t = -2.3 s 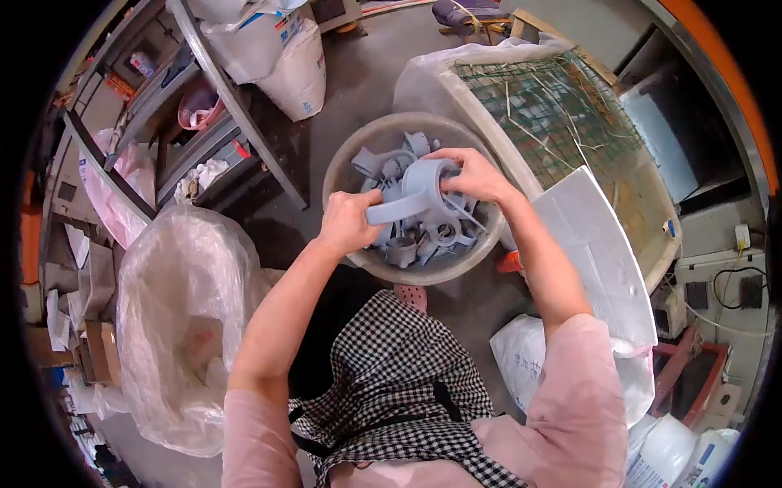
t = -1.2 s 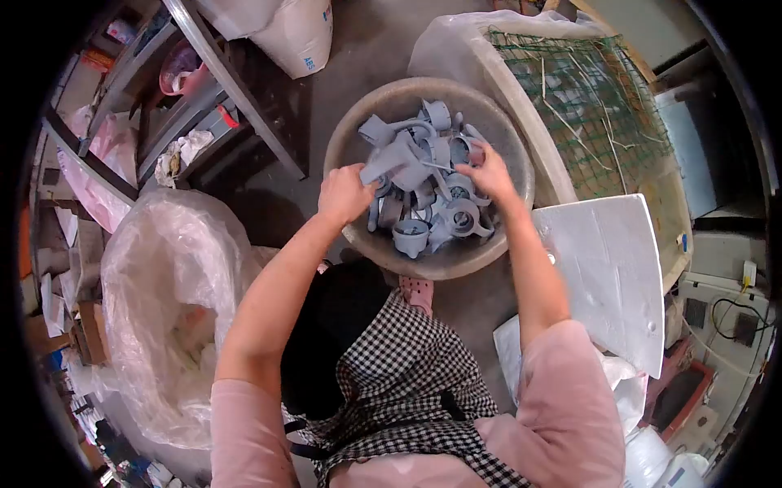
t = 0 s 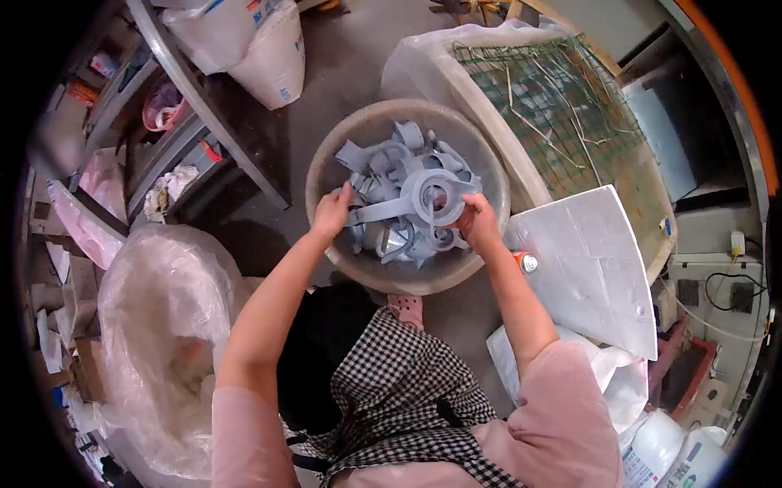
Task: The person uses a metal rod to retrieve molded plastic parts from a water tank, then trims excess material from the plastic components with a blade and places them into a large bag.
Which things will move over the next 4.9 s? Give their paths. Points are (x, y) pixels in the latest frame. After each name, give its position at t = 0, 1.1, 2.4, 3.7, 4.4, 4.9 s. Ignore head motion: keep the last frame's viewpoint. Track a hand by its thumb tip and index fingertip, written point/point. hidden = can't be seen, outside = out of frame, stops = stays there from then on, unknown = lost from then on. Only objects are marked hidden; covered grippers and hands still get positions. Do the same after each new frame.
gray plastic ring with handle: (428, 199) (438, 234) (404, 242) (382, 180) (679, 247) (583, 220)
left hand: (349, 187)/(346, 198) (291, 223)/(389, 244) (337, 228)/(346, 247) (325, 201)/(344, 210) (546, 268)/(559, 226) (566, 248)/(551, 207)
right hand: (465, 194)/(447, 189) (470, 187)/(438, 193) (425, 253)/(398, 211) (414, 223)/(415, 217) (663, 254)/(662, 255) (585, 239)/(585, 230)

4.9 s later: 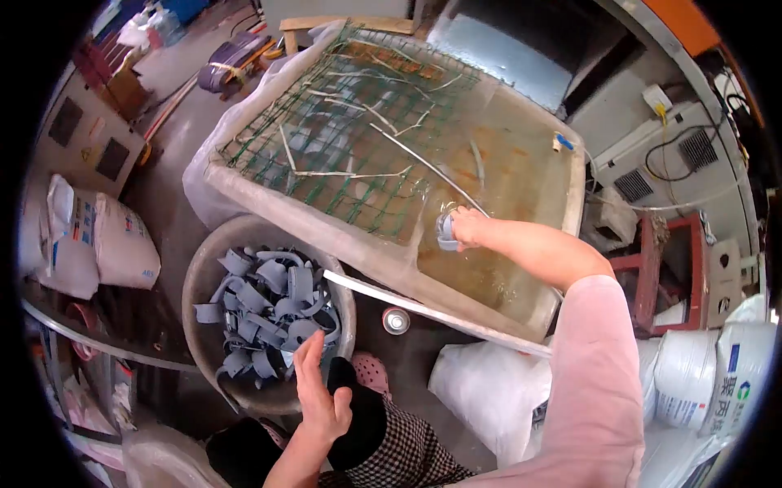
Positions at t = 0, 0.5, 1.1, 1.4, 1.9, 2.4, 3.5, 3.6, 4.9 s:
gray plastic ring with handle: hidden hidden hidden hidden (298, 323) (246, 338) (203, 396) (204, 395) (197, 384)
left hand: (352, 382)/(316, 336) (342, 361)/(307, 320) (334, 394)/(299, 365) (223, 417)/(209, 407) (225, 412)/(207, 396) (206, 381)/(219, 369) (188, 420)/(185, 416) (186, 420)/(184, 417) (205, 409)/(197, 409)
right hand: (463, 250)/(458, 238) (417, 238)/(414, 236) (451, 250)/(446, 239) (413, 171)/(405, 148) (312, 335)/(302, 317) (249, 321)/(251, 320) (204, 381)/(204, 365) (211, 382)/(205, 366) (237, 389)/(209, 352)

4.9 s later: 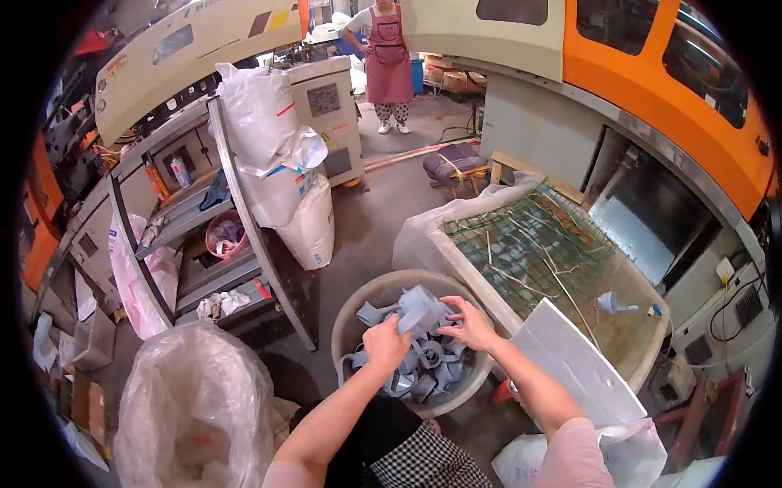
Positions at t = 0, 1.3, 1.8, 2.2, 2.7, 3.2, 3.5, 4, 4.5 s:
long metal rod: (577, 309) (577, 309) (577, 309) (585, 330) (663, 357) (660, 390) (631, 358) (614, 343) (640, 372)
gray plastic ring with handle: (419, 312) (552, 356) hidden hidden hidden hidden hidden hidden hidden
left hand: (408, 329)/(400, 326) (537, 362)/(539, 336) (535, 362)/(540, 344) (537, 368)/(539, 359) (539, 369)/(539, 362) (533, 375)/(531, 369) stops
right hand: (441, 330)/(445, 301) (552, 352)/(554, 354) (567, 351)/(565, 345) (602, 386)/(606, 374) (686, 385)/(686, 385) (668, 400)/(667, 402) (647, 379)/(646, 382) (619, 345)/(619, 348) (659, 384)/(659, 385)

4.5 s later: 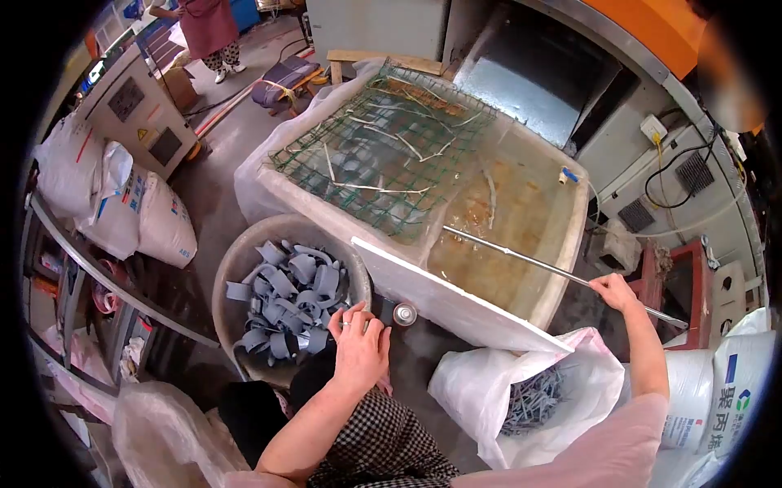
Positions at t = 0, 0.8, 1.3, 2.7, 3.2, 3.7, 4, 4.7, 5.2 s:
long metal rod: (562, 272) (471, 244) (477, 253) (446, 234) (471, 253) (508, 256) (576, 265) (568, 252) (494, 225)
left hand: (385, 332)/(380, 330) (390, 330)/(386, 327) (389, 332)/(384, 331) (387, 330)/(381, 327) (388, 334)/(383, 330) (385, 332)/(379, 329) (390, 336)/(384, 332) (361, 334)/(354, 329) (358, 335)/(352, 326)
right hand: (592, 286)/(594, 284) (496, 257)/(497, 260) (506, 266)/(506, 266) (455, 241)/(457, 240) (489, 264)/(489, 261) (525, 267)/(526, 262) (612, 290)/(616, 281) (649, 300)/(650, 298) (549, 286)/(553, 277)

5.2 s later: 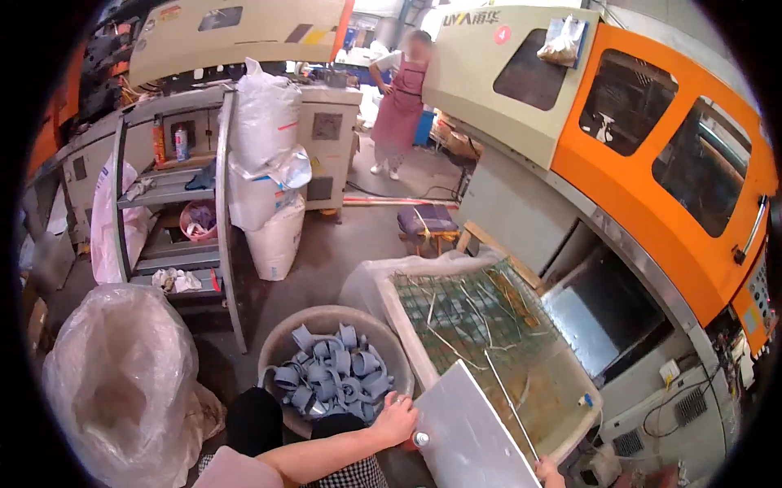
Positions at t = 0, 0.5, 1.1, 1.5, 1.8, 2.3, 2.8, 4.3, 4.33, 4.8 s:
long metal rod: (516, 414) (478, 357) stops
gray plastic ring with handle: hidden hidden (374, 380) (369, 382) (366, 371) (355, 333) (330, 329) (338, 366) (338, 367) (314, 322)
left hand: (414, 422)/(413, 415) (300, 366)/(294, 354) (279, 386)/(275, 373) (278, 379)/(275, 366) (289, 369)/(287, 354) (282, 310)/(300, 319) (295, 341)/(282, 322) (308, 357)/(305, 353) (309, 357)/(306, 353) (292, 335)/(286, 343)
right hand: (535, 467)/(540, 463) (558, 428)/(564, 422) (363, 405)/(368, 390) (355, 385)/(358, 374) (369, 377)/(382, 363) (371, 334)/(360, 331) (357, 334)/(347, 330) (353, 364)/(355, 357) (354, 365)/(353, 357) (365, 388)/(389, 376)

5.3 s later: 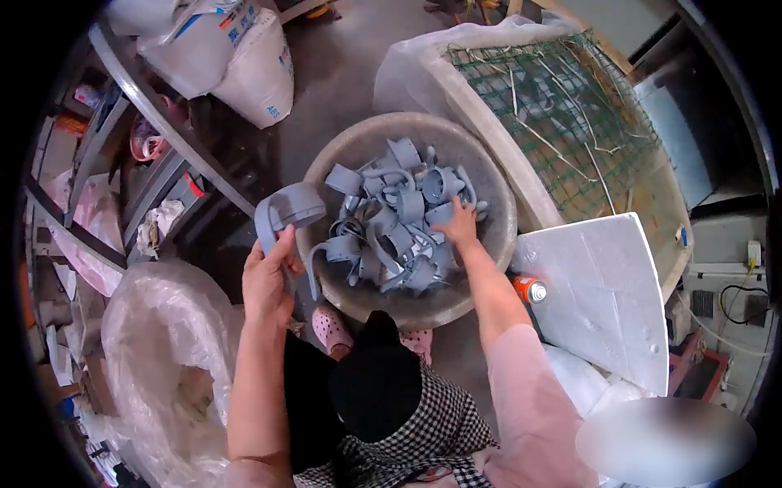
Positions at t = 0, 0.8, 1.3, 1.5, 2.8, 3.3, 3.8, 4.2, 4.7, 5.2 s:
gray plastic ring with handle: (290, 212) (334, 225) (271, 249) (182, 267) hidden hidden hidden hidden hidden hidden
gray plastic ring with handle: (445, 215) (416, 195) (364, 204) (260, 201) hidden hidden hidden hidden hidden hidden
gray plastic ring with handle: hidden hidden hidden hidden (402, 255) (410, 261) (384, 219) (319, 188) (343, 215) (314, 238)
gray plastic ring with handle: hidden hidden hidden hidden hidden hidden hidden (420, 273) (431, 231) (399, 239)
left hand: (289, 229)/(288, 236) (341, 256)/(349, 241) (314, 275)/(304, 247) (207, 288)/(212, 281) (350, 252)/(343, 246) (371, 251)/(356, 259) (351, 237)/(335, 234) (313, 211)/(308, 220) (335, 227)/(340, 227) (348, 243)/(357, 260)
right hand: (432, 225)/(457, 195) (459, 189)/(404, 203) (416, 195)/(383, 214) (428, 220)/(419, 232) (454, 195)/(415, 208) (419, 254)/(397, 229) (435, 216)/(443, 215) (424, 261)/(438, 261) (456, 264)/(465, 223) (431, 265)/(421, 231)

